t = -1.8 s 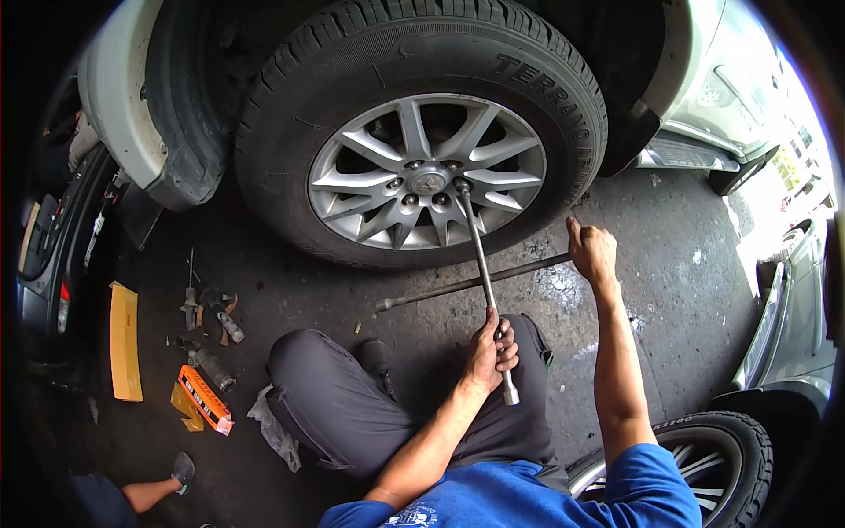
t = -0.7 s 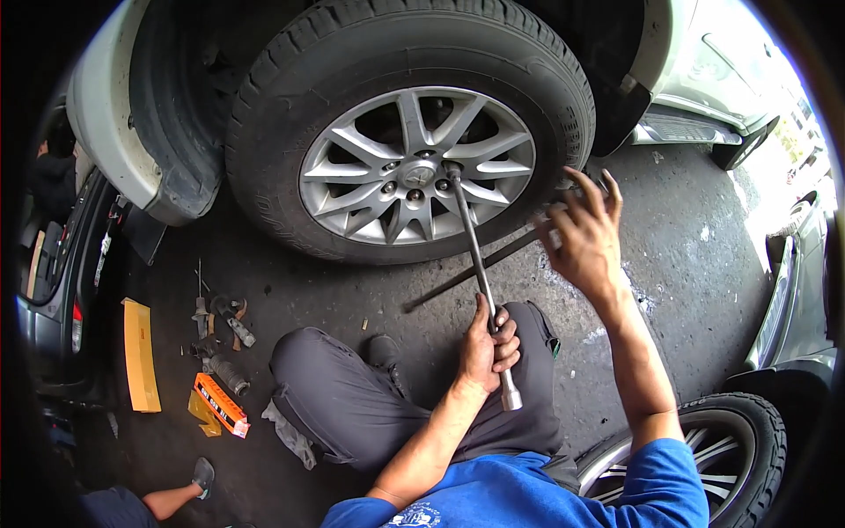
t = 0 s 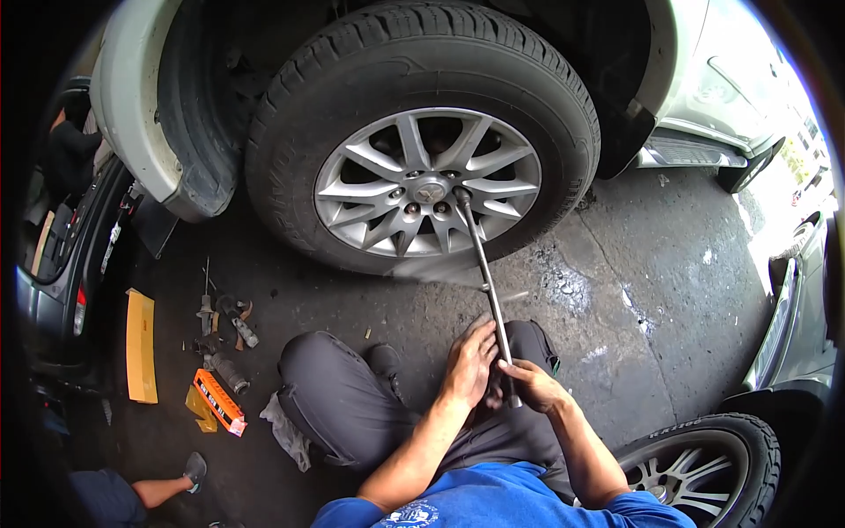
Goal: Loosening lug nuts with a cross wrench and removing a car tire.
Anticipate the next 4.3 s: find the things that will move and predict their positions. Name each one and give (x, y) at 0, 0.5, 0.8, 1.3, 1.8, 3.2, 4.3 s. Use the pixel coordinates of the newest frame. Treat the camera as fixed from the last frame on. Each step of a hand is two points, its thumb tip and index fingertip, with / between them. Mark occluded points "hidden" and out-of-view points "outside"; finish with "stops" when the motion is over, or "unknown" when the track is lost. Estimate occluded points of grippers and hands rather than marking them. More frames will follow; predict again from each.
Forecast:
left hand: (482, 324)/(494, 319) (479, 357)/(501, 373) (480, 347)/(500, 369) (505, 343)/(516, 367) (501, 339)/(504, 351) (494, 318)/(502, 337) (497, 321)/(509, 337)
right hand: (505, 359)/(491, 378) (476, 336)/(482, 355) (486, 324)/(484, 342) (459, 323)/(446, 290) (487, 361)/(485, 356) (563, 252)/(567, 269) (527, 301)/(534, 287)

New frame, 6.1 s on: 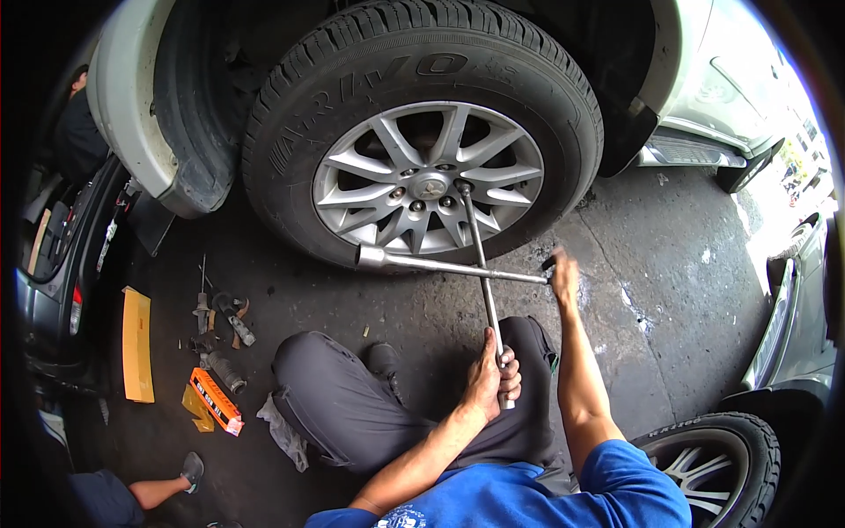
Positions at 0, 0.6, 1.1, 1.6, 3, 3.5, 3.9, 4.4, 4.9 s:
metal cross lug wrench: (485, 273) (453, 284) (479, 281) (448, 293) (461, 282) (442, 275) (426, 273) (417, 279) (397, 280)
left hand: (488, 330)/(504, 362) (458, 342)/(472, 373) (479, 332)/(493, 366) (474, 338)/(487, 372) (472, 336)/(483, 369) (448, 345)/(465, 382) (409, 333)/(423, 366) (415, 343)/(430, 377) (397, 346)/(413, 380)
right hand: (554, 249)/(547, 265) (491, 282)/(486, 305) (564, 239)/(568, 263) (582, 230)/(590, 237) (553, 250)/(560, 254) (542, 237)/(549, 264) (525, 227)/(527, 234) (519, 252)/(526, 258) (497, 217)/(522, 240)

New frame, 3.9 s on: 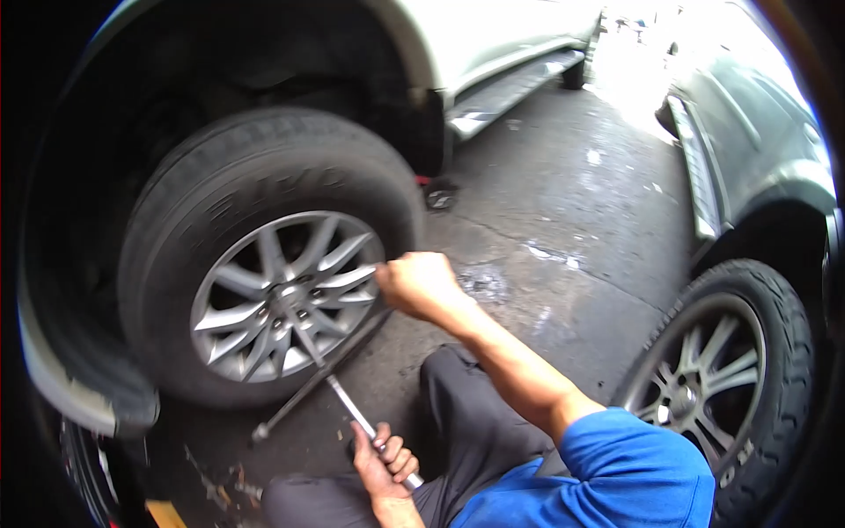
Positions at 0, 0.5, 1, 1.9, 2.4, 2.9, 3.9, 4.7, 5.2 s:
metal cross lug wrench: (326, 372) (330, 376) (319, 383) (338, 399) (329, 400) (341, 390) (349, 388) (364, 411) (274, 474)
left hand: (350, 423)/(377, 444) (358, 430)/(387, 451) (345, 440)/(373, 461) (360, 457)/(390, 474) (352, 445)/(380, 461) (359, 433)/(383, 450) (375, 425)/(401, 439) (398, 471)/(400, 474) (290, 506)/(295, 514)
right hand: (385, 278)/(394, 281) (405, 295)/(416, 295) (353, 288)/(392, 290) (398, 331)/(424, 337) (373, 319)/(402, 327) (389, 311)/(405, 316) (298, 246)/(342, 262) (406, 354)/(433, 357) (392, 376)/(395, 372)

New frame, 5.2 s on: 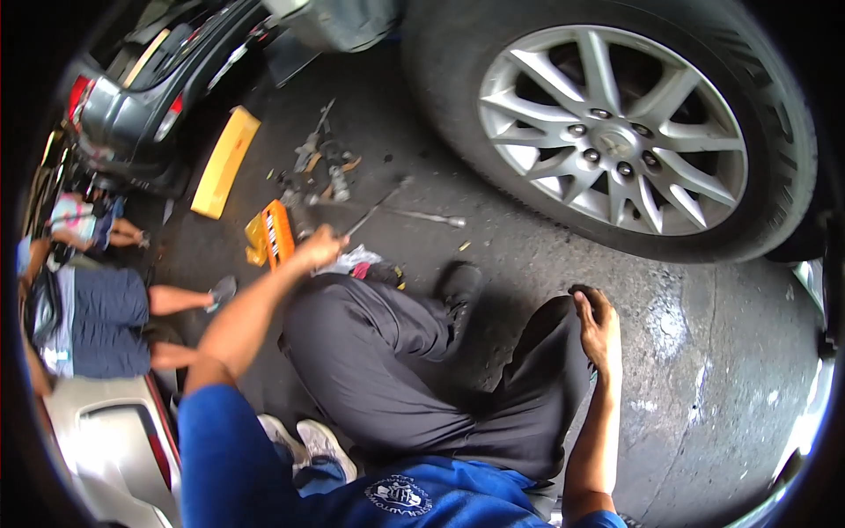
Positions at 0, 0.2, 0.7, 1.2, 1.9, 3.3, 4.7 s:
metal cross lug wrench: (375, 209) (402, 240) stops
car tire with silver alloy rim: (614, 128) (614, 128) (616, 127) (628, 130) (616, 123) (618, 116) (553, 123)
left hand: (347, 240)/(340, 248) (359, 247)/(349, 251) (368, 75)/(372, 89) (398, 71)/(402, 77) (384, 73)/(396, 74) (478, 184)/(488, 175) unknown
right hand: (580, 297)/(579, 294) (655, 292)/(652, 287) (770, 226)/(768, 220) (773, 257)/(769, 240) (775, 254)/(776, 246) unknown

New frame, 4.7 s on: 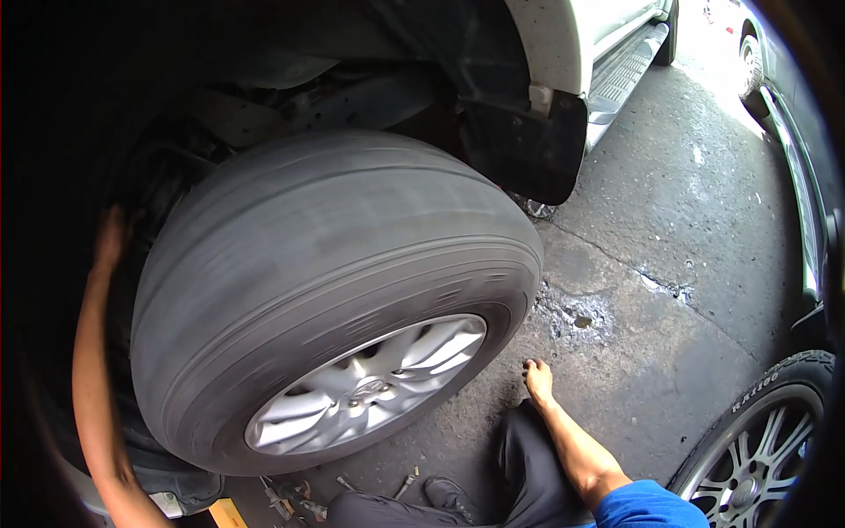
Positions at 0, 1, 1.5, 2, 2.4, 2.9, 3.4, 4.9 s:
car tire with silver alloy rim: (354, 347) (342, 405) (351, 352) (350, 362) (378, 311) (350, 363) (356, 359) (352, 369)
left hand: (135, 211)/(120, 215) (153, 508)/(143, 476) (257, 485)/(254, 471) (247, 466)/(256, 448) unknown
right hand: (530, 358)/(528, 359) (578, 327)/(577, 325) (529, 169)/(528, 142) (547, 189)/(541, 166) (558, 210)/(563, 188) (558, 212)/(557, 194) (565, 205)/(562, 188) (581, 200)/(568, 189)

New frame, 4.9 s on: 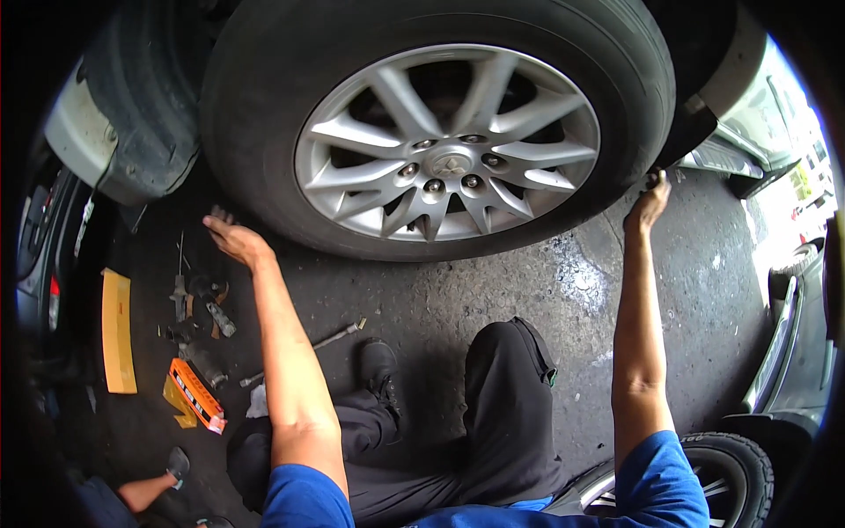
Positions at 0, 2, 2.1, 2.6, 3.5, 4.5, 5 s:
metal cross lug wrench: (314, 347) (314, 347) (314, 347) (314, 347) (279, 368) (216, 382) (207, 365)
car tire with silver alloy rim: (448, 139) (473, 135) (461, 138) (432, 163) stops
left hand: (203, 220)/(219, 206) (211, 143)/(219, 145) (223, 149)/(230, 151) (395, 305)/(392, 318) (323, 393)/(307, 396) (260, 399)/(264, 407) (266, 382)/(263, 382)
right hand: (662, 171)/(652, 163) (641, 183)/(643, 179) (654, 173)/(653, 178) (314, 73)/(289, 9) (483, 291)/(479, 303) (451, 300)/(450, 310) (425, 312)/(427, 322)

